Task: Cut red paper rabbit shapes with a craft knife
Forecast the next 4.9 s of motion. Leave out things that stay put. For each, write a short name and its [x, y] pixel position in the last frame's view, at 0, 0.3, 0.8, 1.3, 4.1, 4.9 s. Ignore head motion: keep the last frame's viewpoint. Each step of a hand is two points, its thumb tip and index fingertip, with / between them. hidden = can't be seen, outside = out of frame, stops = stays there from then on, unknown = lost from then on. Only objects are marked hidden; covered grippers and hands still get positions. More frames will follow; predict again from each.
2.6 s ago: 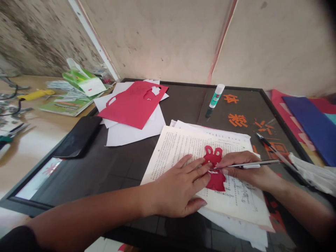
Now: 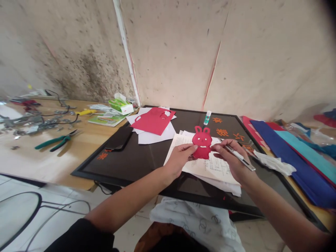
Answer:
red paper rabbit cutout: [202, 143] [201, 142] [200, 141] [199, 137] [212, 147] [212, 153]
silver craft knife: [239, 157] [226, 156] [224, 155] [260, 174] [244, 143] hidden
left hand: [200, 145]/[200, 148] [199, 144]/[199, 146] [199, 139]/[199, 141] [198, 134]/[199, 135] [206, 174]/[212, 175] [212, 177]/[208, 155]
right hand: [216, 147]/[221, 146] [205, 152]/[212, 148] [204, 150]/[210, 147] [236, 169]/[236, 171] [228, 139]/[223, 144] unknown

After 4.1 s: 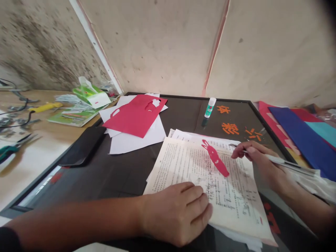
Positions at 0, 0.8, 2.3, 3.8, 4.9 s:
red paper rabbit cutout: [216, 158] [216, 168] [221, 167] [220, 163] [216, 157]
silver craft knife: [274, 160] hidden [247, 153] [246, 154] [248, 157]
left hand: [205, 224]/[216, 223] [215, 215]/[210, 171] [210, 189]/[215, 169] [211, 189]/[218, 172] [214, 197]/[219, 176]

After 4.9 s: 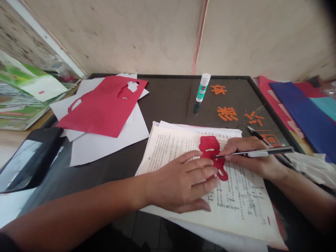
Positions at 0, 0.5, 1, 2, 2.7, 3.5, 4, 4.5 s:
red paper rabbit cutout: [213, 155] [211, 159] [212, 164] [216, 171] [215, 165] stops
silver craft knife: [254, 153] [254, 153] [256, 174] [257, 159] [262, 152] [258, 157] stops
left hand: [212, 213]/[218, 181] [213, 205]/[217, 180] [218, 213]/[213, 183] [214, 165]/[211, 166] [209, 199]/[210, 173] [208, 197]/[209, 172] [209, 195]/[212, 174] [210, 196]/[208, 169]
right hand: [225, 158]/[219, 157] [223, 155]/[221, 158] [224, 164]/[218, 165] [248, 162]/[230, 154] [228, 152]/[226, 153] [225, 157]/[223, 156] [227, 155]/[225, 157] [227, 157]/[225, 160]

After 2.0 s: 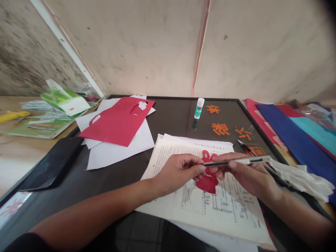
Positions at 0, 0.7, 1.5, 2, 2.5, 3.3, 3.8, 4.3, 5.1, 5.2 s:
red paper rabbit cutout: [208, 174] [210, 171] [208, 171] [209, 172] [208, 171] [211, 168] [210, 168] [210, 163] [206, 166] [206, 169]
silver craft knife: [237, 162] [246, 160] [242, 164] [243, 163] [243, 165] [244, 167] stops
left hand: [206, 168]/[205, 170] [204, 201]/[206, 179] [204, 199]/[205, 178] [204, 197]/[207, 180] [205, 198]/[204, 175] [207, 194]/[203, 177] [204, 188]/[200, 168] [208, 197]/[207, 177] [211, 203]/[207, 179] [212, 208]/[210, 186]
right hand: [231, 164]/[217, 159] [220, 161]/[219, 161] [218, 165]/[216, 164] [220, 163]/[218, 165] [219, 165]/[218, 167] stops

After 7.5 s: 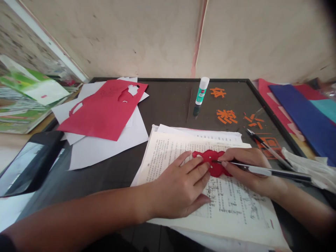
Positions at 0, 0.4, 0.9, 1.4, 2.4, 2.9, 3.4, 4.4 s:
red paper rabbit cutout: [215, 163] [218, 164] [222, 172] [224, 153] [208, 166] [208, 164] [207, 164] [208, 154]
silver craft knife: [259, 171] [265, 156] [251, 163] [282, 166] [265, 167] [251, 166] [250, 170] [250, 182]
left hand: [212, 200]/[210, 174] [211, 200]/[211, 175] [203, 163]/[208, 148] [220, 151]/[218, 149] [198, 163]/[202, 146] [202, 190]/[202, 166] [202, 190]/[203, 167] [206, 195]/[208, 170]
right hand: [223, 161]/[221, 167] [231, 146]/[223, 141] [227, 157]/[227, 157] [237, 149]/[245, 145] [233, 150]/[222, 141] [219, 157]/[213, 156] [219, 160]/[211, 158] [220, 164]/[210, 163]

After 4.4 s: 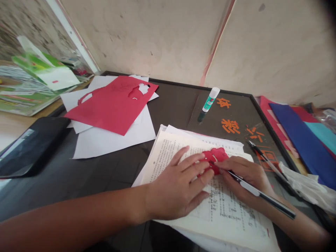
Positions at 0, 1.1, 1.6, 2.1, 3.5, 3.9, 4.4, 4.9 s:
red paper rabbit cutout: [214, 159] [211, 164] [212, 168] [214, 169] [224, 162] [218, 154] [215, 173] [212, 173]
silver craft knife: [252, 190] [252, 189] [252, 188] [247, 175] [269, 175] [270, 202] [259, 172] [255, 173]
left hand: [209, 198]/[213, 175] [209, 197]/[211, 174] [211, 209]/[211, 180] [211, 211]/[211, 180] [231, 158]/[225, 156] [217, 151]/[218, 154] [212, 214]/[213, 181] [211, 219]/[212, 183]
right hand: [223, 171]/[215, 169] [223, 173]/[214, 169] [223, 171]/[215, 168] [224, 161]/[222, 157] [235, 159]/[238, 154] [242, 172]/[236, 173] [227, 162]/[224, 156] [223, 168]/[219, 166]

